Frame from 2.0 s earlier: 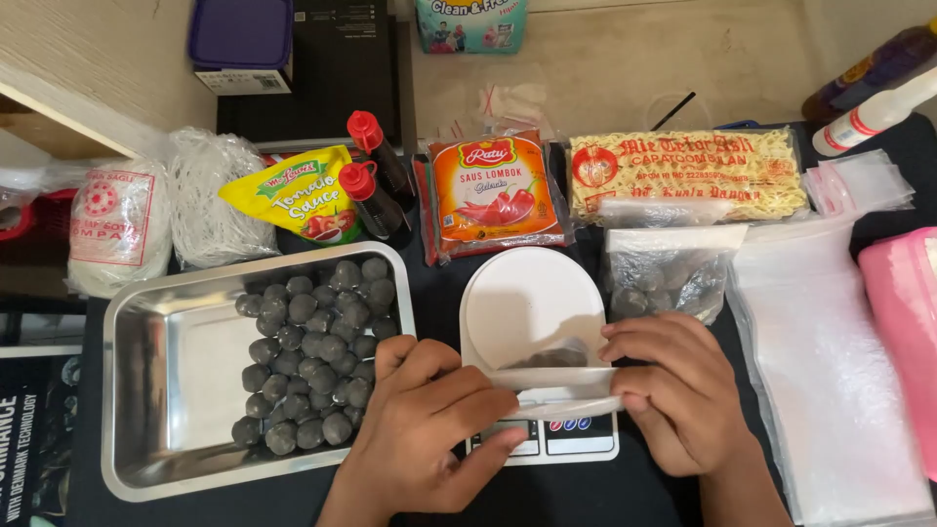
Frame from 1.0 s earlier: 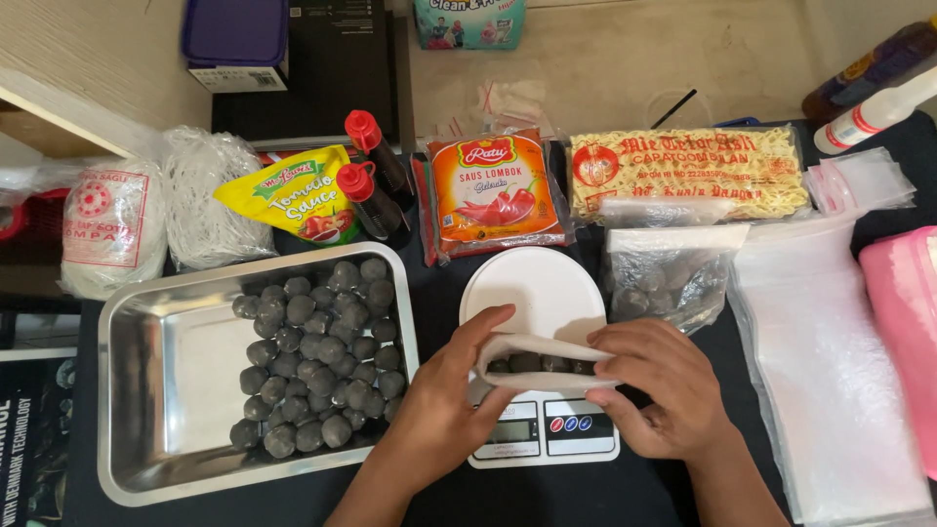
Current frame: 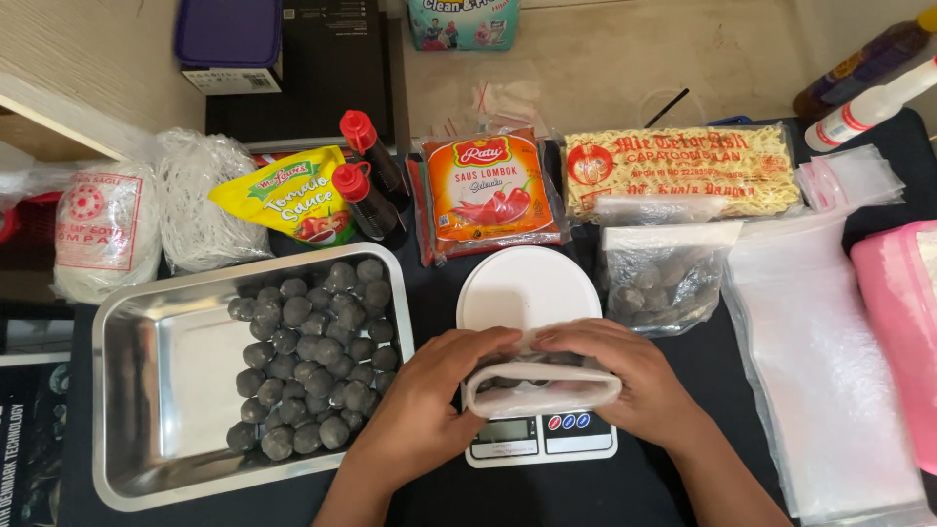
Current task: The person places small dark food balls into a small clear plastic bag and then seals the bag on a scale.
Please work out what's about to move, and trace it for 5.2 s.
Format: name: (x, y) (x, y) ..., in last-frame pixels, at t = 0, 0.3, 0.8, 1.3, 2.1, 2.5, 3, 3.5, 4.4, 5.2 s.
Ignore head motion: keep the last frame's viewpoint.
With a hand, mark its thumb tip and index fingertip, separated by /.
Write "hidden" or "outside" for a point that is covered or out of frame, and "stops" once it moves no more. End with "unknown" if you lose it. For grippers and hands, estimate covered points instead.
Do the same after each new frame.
small clear plastic bag: (540, 382) (542, 382) (551, 372) (549, 368) (549, 366) (556, 365) (557, 374) (550, 369) (553, 376) (548, 383)
small dark food ball: hidden hidden hidden hidden (461, 349) (498, 368) (502, 371) hidden hidden hidden
left hand: (478, 403)/(515, 335) (507, 393)/(519, 338) (437, 366)/(449, 329) (373, 321)/(374, 286) (461, 366)/(443, 352) (498, 384)/(499, 355) (518, 396)/(522, 358) (513, 394)/(528, 361) (502, 390)/(512, 333) (495, 390)/(513, 325)
right hand: (558, 385)/(543, 344) (546, 385)/(532, 345) (549, 378)/(539, 345) (545, 378)/(538, 341) (547, 375)/(537, 344) (554, 377)/(536, 341) (548, 379)/(530, 344) (564, 386)/(536, 345) (563, 391)/(536, 351) (540, 416)/(540, 351)

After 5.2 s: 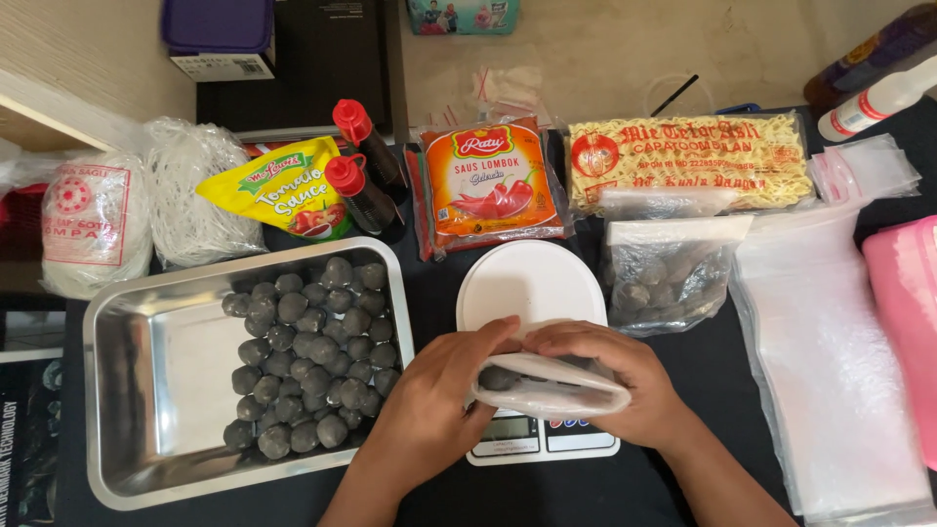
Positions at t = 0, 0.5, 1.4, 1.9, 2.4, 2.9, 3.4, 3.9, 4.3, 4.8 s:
small dark food ball: hidden hidden (420, 328) (449, 347) (494, 367) (551, 386) (566, 387) hidden hidden hidden
left hand: (495, 390)/(513, 325) (441, 381)/(455, 319) (423, 339)/(411, 317) (458, 360)/(446, 333) (489, 385)/(471, 366) (532, 405)/(544, 396) (554, 425)/(556, 393) (550, 432)/(562, 389) (505, 406)/(465, 365) (515, 400)/(513, 348)
right hand: (540, 418)/(541, 351) (558, 405)/(552, 357) (555, 407)/(551, 354) (554, 407)/(548, 356) (550, 408)/(545, 359) (556, 402)/(536, 355) (550, 406)/(535, 361) (557, 408)/(544, 362) (563, 393)/(548, 359) (572, 392)/(553, 357)

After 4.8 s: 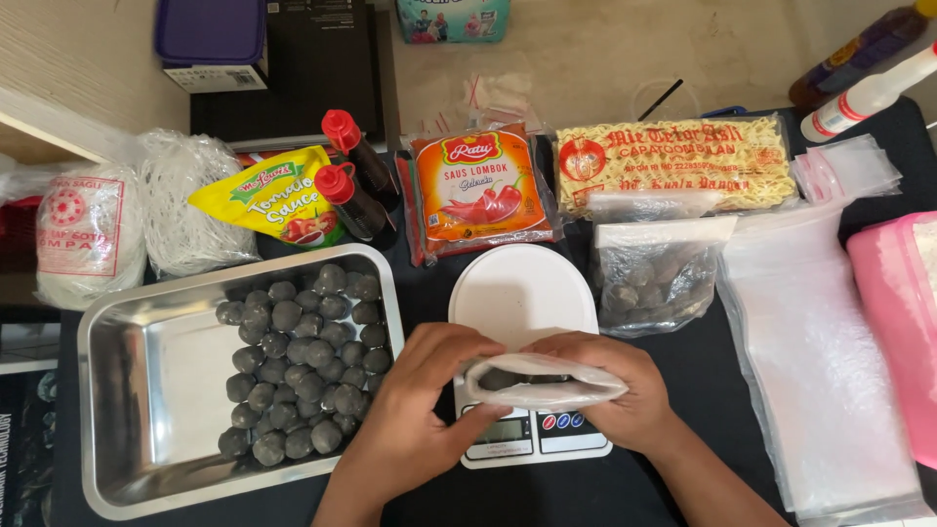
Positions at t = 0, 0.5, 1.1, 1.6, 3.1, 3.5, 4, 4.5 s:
small dark food ball: hidden hidden hidden hidden hidden (407, 312) (484, 379) (500, 385)
left hand: (507, 401)/(504, 350) (492, 398)/(502, 370) (497, 401)/(506, 347) (481, 396)/(499, 344) (368, 313)/(363, 294) (405, 334)/(388, 303) (479, 393)/(465, 368) (492, 399)/(493, 372)
right hand: (563, 392)/(545, 358) (534, 407)/(534, 368) (557, 383)/(544, 354) (558, 377)/(539, 353) (558, 384)/(546, 352) stops

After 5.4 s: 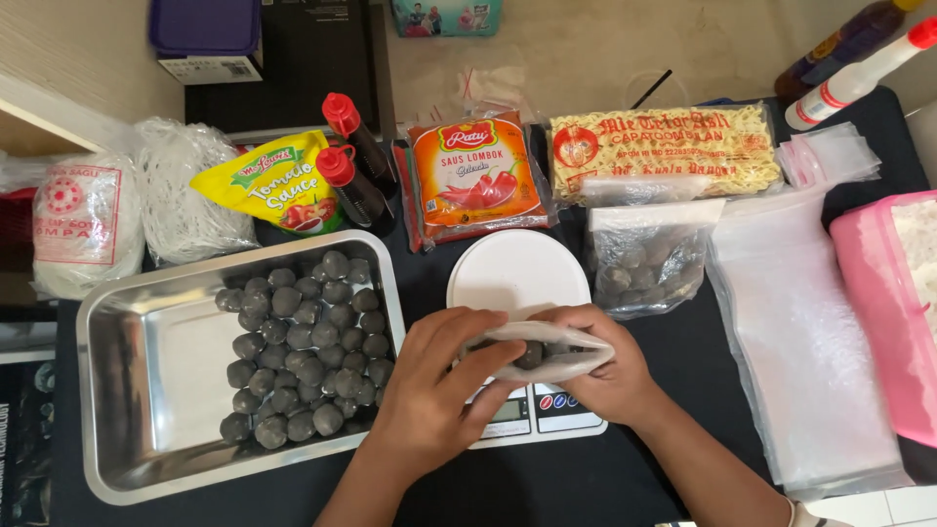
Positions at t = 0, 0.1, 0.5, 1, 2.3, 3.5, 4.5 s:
small clear plastic bag: (542, 353) (537, 355) (546, 347) (547, 346) (533, 339) (518, 293) (518, 300)
left hand: (519, 376)/(515, 346) (512, 372)/(510, 353) (510, 378)/(468, 318) (489, 354)/(480, 343) (463, 339)/(484, 325) (488, 345)/(490, 335) (480, 347)/(479, 352)
right hand: (548, 367)/(544, 335) (537, 375)/(539, 339) (555, 360)/(549, 329) (561, 351)/(549, 326) (565, 346)/(557, 325) (576, 329)/(570, 327) (567, 344)/(574, 347)

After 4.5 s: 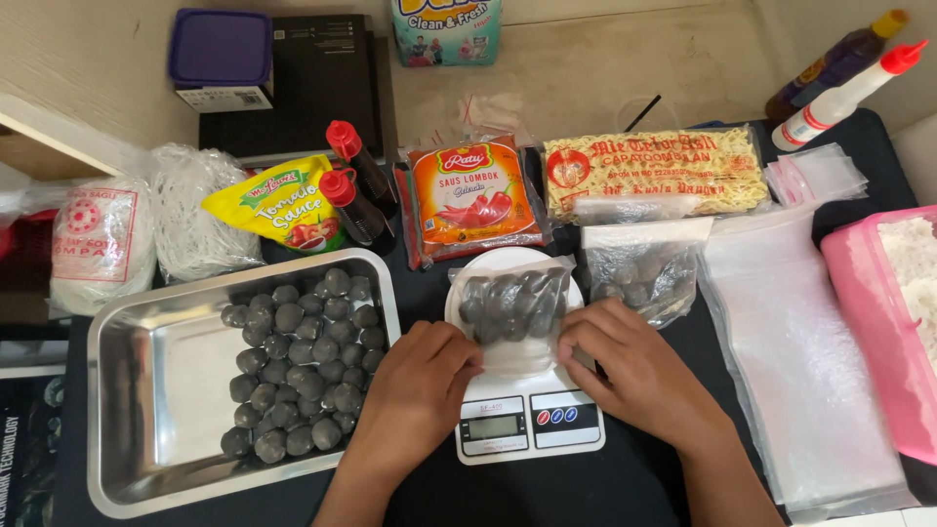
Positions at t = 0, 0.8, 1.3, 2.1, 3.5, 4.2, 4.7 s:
small clear plastic bag: (512, 315) (517, 310) (512, 311) (514, 317) (507, 300) stops
left hand: (476, 361)/(475, 365) (470, 362)/(487, 341) (483, 360)/(476, 366) (472, 370)/(468, 358) (468, 364)/(491, 338) (483, 345)/(477, 335) (495, 366)/(488, 343)
right hand: (560, 357)/(567, 360) (575, 343)/(560, 328) (560, 351)/(558, 345) (561, 360)/(575, 354) (555, 358)/(548, 342) (548, 343)/(543, 331) (546, 351)/(537, 322)

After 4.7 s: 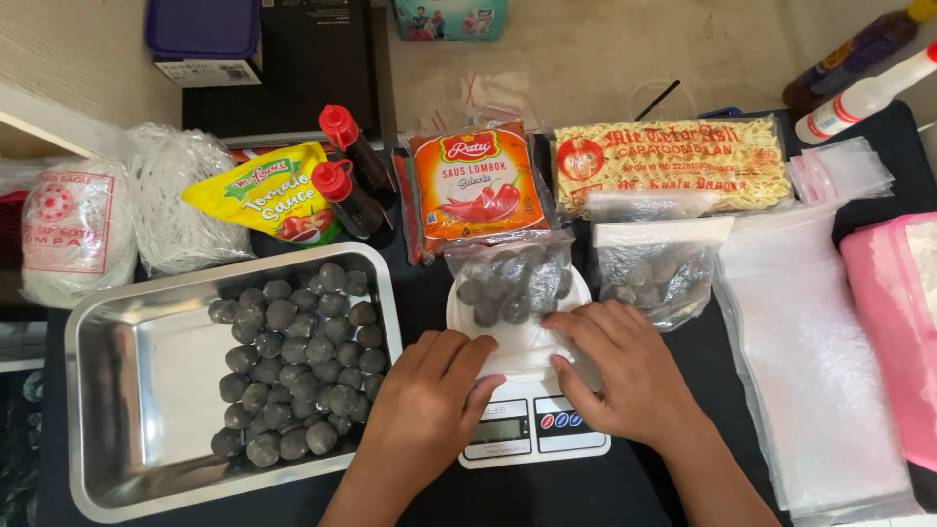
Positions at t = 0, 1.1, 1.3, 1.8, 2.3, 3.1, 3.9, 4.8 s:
small clear plastic bag: (512, 299) (512, 303) (512, 301) (517, 309) (515, 313) (519, 321) (520, 325) (517, 332)
left hand: (500, 375)/(493, 349) (487, 374)/(481, 368) (492, 360)/(466, 372) (481, 366)/(483, 361) (496, 372)/(492, 369) (498, 368)/(486, 366) (480, 379)/(481, 361) (478, 394)/(491, 355)
right hand: (554, 359)/(545, 327) (575, 366)/(570, 365) (564, 355)/(568, 344) (585, 346)/(572, 341) (576, 351)/(571, 353) (564, 366)/(570, 361) (590, 372)/(592, 370) (580, 383)/(538, 360)

